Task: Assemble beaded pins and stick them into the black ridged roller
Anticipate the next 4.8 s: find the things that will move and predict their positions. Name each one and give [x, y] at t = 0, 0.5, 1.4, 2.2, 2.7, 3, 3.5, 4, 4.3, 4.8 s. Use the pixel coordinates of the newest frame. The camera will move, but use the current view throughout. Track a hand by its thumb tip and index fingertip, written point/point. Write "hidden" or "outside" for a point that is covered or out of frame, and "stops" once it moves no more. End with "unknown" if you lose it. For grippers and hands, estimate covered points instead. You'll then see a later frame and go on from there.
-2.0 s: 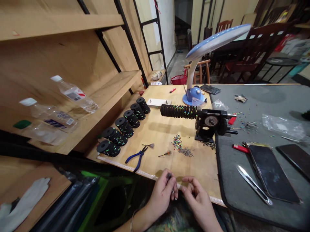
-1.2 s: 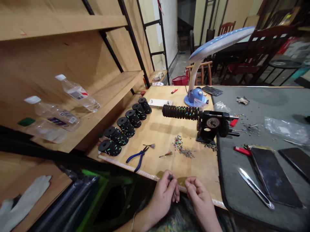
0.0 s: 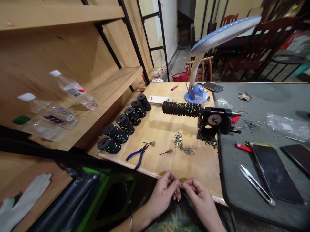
pin bundle with white stem: [172, 179] [171, 184] [174, 182] [170, 180] [166, 186] [165, 188] [163, 195] [161, 197] [161, 193] [162, 187]
left hand: [181, 178]/[177, 184] [178, 178]/[174, 183] [185, 184]/[185, 181] [178, 175]/[175, 178] [171, 179]/[169, 180] [170, 181]/[169, 183] [167, 188]/[165, 192] [165, 191]/[164, 196] [165, 187]/[166, 192] [171, 186]/[170, 191]
right hand: [183, 182]/[183, 190] [177, 183]/[180, 194] [183, 190]/[177, 175] [179, 181]/[181, 189] [176, 186]/[178, 195] [173, 187]/[174, 198] [170, 194]/[172, 205] [168, 200]/[170, 211] [170, 188]/[171, 200] [171, 186]/[172, 193]

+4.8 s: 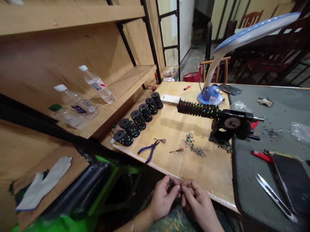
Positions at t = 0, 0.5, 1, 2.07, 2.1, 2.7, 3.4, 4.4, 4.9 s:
pin bundle with white stem: [173, 184] [176, 188] [176, 183] [177, 184] [177, 184] [177, 183] stops
left hand: [182, 185]/[180, 189] [183, 187]/[181, 191] [182, 181]/[183, 184] [185, 185]/[184, 187] [185, 185]/[184, 187] [186, 183]/[184, 185] stops

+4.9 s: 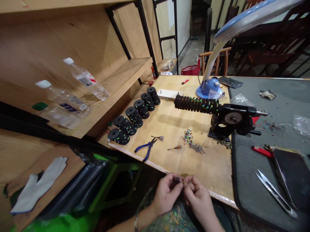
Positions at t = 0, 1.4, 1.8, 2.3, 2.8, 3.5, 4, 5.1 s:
left hand: [186, 183]/[183, 182] [184, 181]/[183, 181] [185, 182]/[183, 181] [185, 182]/[183, 183] [182, 177]/[179, 180] [181, 180]/[178, 180] [178, 180]/[178, 181] [177, 179]/[178, 180]

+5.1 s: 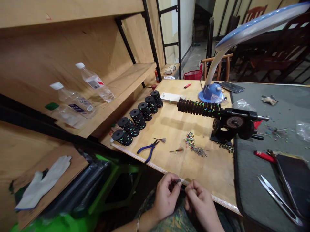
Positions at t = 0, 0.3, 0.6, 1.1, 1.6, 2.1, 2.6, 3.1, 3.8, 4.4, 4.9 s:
pin bundle with white stem: [179, 183] [179, 182] [180, 183] [180, 185] [180, 184] [179, 185] [178, 186] [177, 180] [173, 171] [178, 180] [178, 185]
left hand: [179, 182]/[180, 183] [179, 182]/[180, 183] [179, 184]/[181, 185] [181, 185]/[183, 187] [185, 185]/[184, 188] [188, 188]/[184, 186] [186, 190]/[184, 191] [183, 181]/[184, 182] [180, 170]/[182, 171] [190, 181]/[184, 187] [186, 185]/[183, 192]
right hand: [183, 185]/[188, 193] [184, 184]/[188, 192] [183, 182]/[187, 191] [185, 180]/[184, 187] [190, 178]/[190, 186] [192, 180]/[192, 187] [189, 180]/[191, 188] [186, 185]/[186, 189] [198, 179]/[198, 188] [207, 181]/[202, 178] [197, 197]/[193, 178]

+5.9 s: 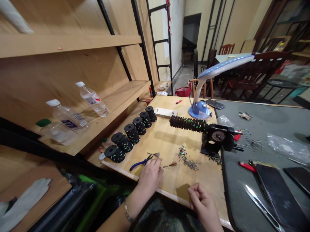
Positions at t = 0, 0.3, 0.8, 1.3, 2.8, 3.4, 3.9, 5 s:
pin bundle with orange band: [171, 165] [174, 164] [177, 167] [181, 194] [177, 194] [176, 193] [176, 193] [177, 196]
left hand: [159, 169]/[163, 162] [170, 167]/[172, 163] [181, 170]/[177, 173] [187, 195]/[178, 197] [186, 196]/[181, 198] [184, 197]/[180, 198] [184, 197]/[180, 198] [184, 200]/[181, 201]
right hand: [189, 187]/[189, 195] [190, 186]/[190, 195] [195, 187]/[194, 194] [187, 193]/[186, 200] [184, 199]/[185, 210] [179, 198]/[181, 210] [179, 198]/[181, 210] [189, 190]/[189, 199]

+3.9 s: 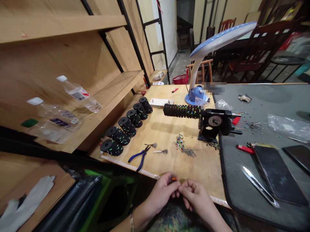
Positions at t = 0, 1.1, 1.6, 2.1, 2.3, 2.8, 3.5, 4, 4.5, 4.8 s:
pin bundle with orange band: [174, 179] [175, 182] [174, 182] [173, 179] [173, 182] [171, 184] [160, 164] [170, 176] [169, 171] [170, 174]
left hand: [182, 182]/[179, 183] [182, 185]/[179, 186] [182, 184]/[181, 183] [181, 181]/[179, 180] [181, 187]/[180, 185] [183, 183]/[183, 184] [170, 163]/[171, 164] [184, 185]/[184, 175] [184, 175]/[181, 177] [183, 174]/[182, 178]
right hand: [176, 183]/[180, 194] [186, 176]/[187, 183] [188, 178]/[189, 185] [188, 179]/[188, 186] [188, 179]/[189, 187] [185, 180]/[185, 186] [188, 181]/[192, 188] [189, 177]/[190, 185] [188, 176]/[187, 180] [187, 174]/[184, 167]

